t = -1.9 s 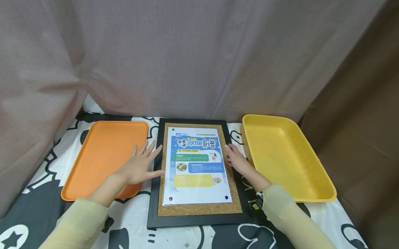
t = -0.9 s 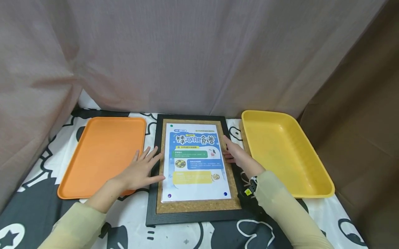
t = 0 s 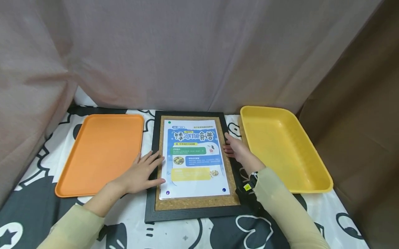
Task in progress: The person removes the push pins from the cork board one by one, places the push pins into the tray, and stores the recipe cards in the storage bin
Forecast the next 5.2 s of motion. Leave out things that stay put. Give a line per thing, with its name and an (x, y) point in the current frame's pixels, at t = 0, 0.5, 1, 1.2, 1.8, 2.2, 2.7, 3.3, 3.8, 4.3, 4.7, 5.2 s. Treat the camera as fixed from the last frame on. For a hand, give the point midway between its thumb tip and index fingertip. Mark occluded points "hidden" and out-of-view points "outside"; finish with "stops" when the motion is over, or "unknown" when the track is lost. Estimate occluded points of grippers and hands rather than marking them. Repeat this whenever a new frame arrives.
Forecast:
purple push pin: (168, 193) (168, 193) (168, 193) (167, 192) (168, 192) (166, 195) (158, 163) (133, 136) (121, 133) (123, 135) stops
left hand: (173, 168) (175, 175) (176, 191) (175, 192) (175, 191) (172, 194) (164, 161) (140, 136) (128, 133) (129, 136) stops

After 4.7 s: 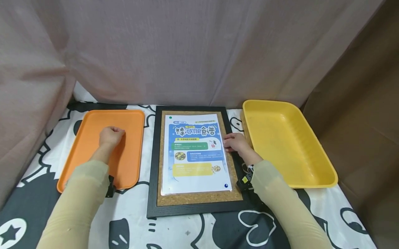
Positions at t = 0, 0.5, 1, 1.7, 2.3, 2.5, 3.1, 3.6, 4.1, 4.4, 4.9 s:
blue push pin: (226, 186) (226, 186) (226, 186) (226, 186) (226, 186) (226, 186) (225, 184) (225, 185) (225, 184) (220, 175) (203, 156)
left hand: (130, 132) (131, 133) (139, 123) (197, 146) (228, 180) (230, 184) (232, 185) (232, 185) (230, 184) (225, 175) (209, 157)

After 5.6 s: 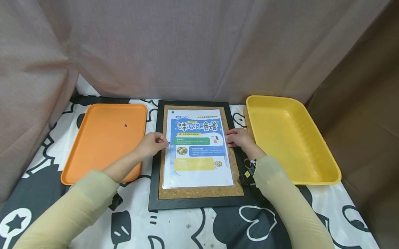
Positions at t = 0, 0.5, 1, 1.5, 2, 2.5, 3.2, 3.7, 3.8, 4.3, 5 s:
blue push pin: (169, 142) (147, 137) (133, 137) (127, 135) (126, 135) (126, 135) (126, 135) (126, 135) (126, 135) (126, 135) hidden
left hand: (175, 144) (153, 140) (138, 136) (132, 137) (132, 136) (145, 115) (178, 110) (178, 113) stops

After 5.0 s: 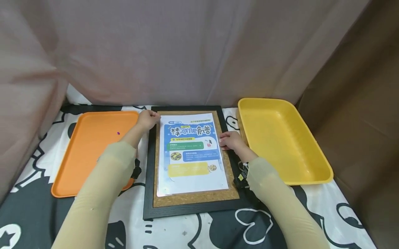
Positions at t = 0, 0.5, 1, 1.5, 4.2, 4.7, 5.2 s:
green push pin: (160, 116) (154, 125) (147, 130) (132, 137) (120, 146) (116, 146) (113, 143)
laminated recipe card: (191, 151) (191, 151) (191, 151) (191, 151) hidden hidden (282, 142)
left hand: (168, 117) (161, 125) (154, 130) (141, 137) (128, 145) (125, 145) (121, 142)

